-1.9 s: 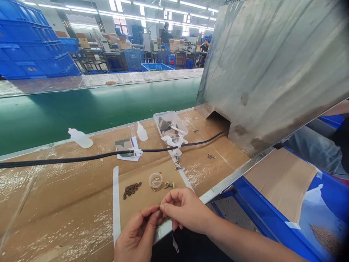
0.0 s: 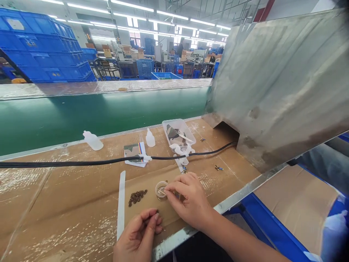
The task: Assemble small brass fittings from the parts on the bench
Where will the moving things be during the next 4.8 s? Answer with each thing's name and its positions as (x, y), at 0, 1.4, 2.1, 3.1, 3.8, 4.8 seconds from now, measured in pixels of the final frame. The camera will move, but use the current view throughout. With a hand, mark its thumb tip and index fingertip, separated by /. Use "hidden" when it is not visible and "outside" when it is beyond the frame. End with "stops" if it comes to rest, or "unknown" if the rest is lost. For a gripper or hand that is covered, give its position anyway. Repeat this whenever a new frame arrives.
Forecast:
thin wooden toothpick: (163, 190) (163, 207) (163, 208) (164, 188) (163, 207) (166, 190)
right hand: (169, 191)/(166, 192) (171, 198)/(170, 205) (171, 202)/(169, 208) (171, 185)/(170, 189) (171, 199)/(171, 206) (175, 194)/(172, 184)

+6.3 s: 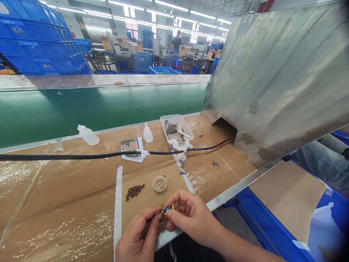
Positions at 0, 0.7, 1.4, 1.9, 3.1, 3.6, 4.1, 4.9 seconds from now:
left hand: (159, 219)/(160, 211) (158, 219)/(158, 211) (155, 220)/(153, 207) (154, 219)/(151, 208) (158, 216)/(155, 207) unknown
right hand: (164, 213)/(167, 208) (166, 215)/(166, 210) (164, 212)/(163, 210) (166, 212)/(164, 216) (165, 215)/(163, 218) (168, 224)/(160, 221) (169, 220)/(166, 222) (164, 219)/(166, 210)

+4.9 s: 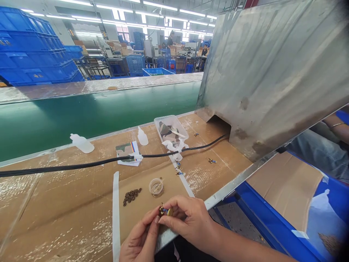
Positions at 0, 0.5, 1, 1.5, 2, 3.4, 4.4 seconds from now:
right hand: (160, 222)/(163, 212) (159, 226)/(165, 216) (160, 221)/(163, 213) (165, 208)/(170, 209) (165, 204)/(169, 208) (166, 215)/(166, 214) (168, 218)/(165, 214)

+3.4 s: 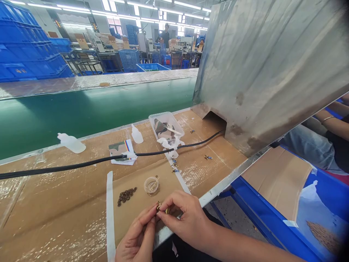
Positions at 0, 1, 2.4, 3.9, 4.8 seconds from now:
right hand: (161, 214)/(161, 213) (164, 217)/(161, 213) (168, 215)/(163, 218) (168, 215)/(163, 214) (169, 218)/(159, 220)

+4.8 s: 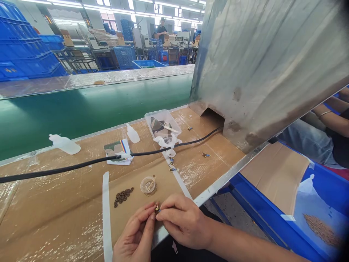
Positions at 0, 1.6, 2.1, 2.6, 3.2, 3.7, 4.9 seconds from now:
small brass-colored and blue piece: (158, 209) (159, 209) (201, 159) stops
tiny brown cap: (156, 207) (156, 207) (198, 158) hidden hidden hidden hidden
tiny brown cap: hidden hidden hidden hidden (106, 212) (138, 210) (143, 212)
right hand: (165, 218)/(155, 221) (163, 216)/(160, 217) (199, 160)/(200, 158) (192, 168)/(192, 167) (190, 170)/(189, 170) (176, 181)/(171, 182) (157, 179)/(155, 177)

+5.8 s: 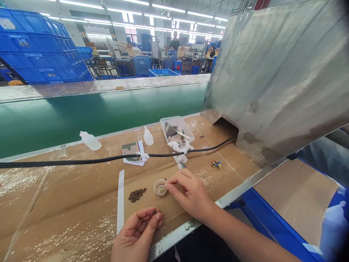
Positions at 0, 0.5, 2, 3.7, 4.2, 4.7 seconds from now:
thin wooden toothpick: (163, 187) (166, 185) (161, 207) (163, 188) stops
tiny brown cap: (159, 213) (158, 213) (158, 213) hidden hidden (166, 214)
small brass-colored and blue piece: hidden hidden hidden (185, 175) (184, 180) (183, 186)
right hand: (168, 185)/(168, 188) (175, 178)/(176, 184) (169, 203)/(171, 207) (185, 178)/(183, 174) (187, 184)/(183, 179) (186, 188)/(185, 188)

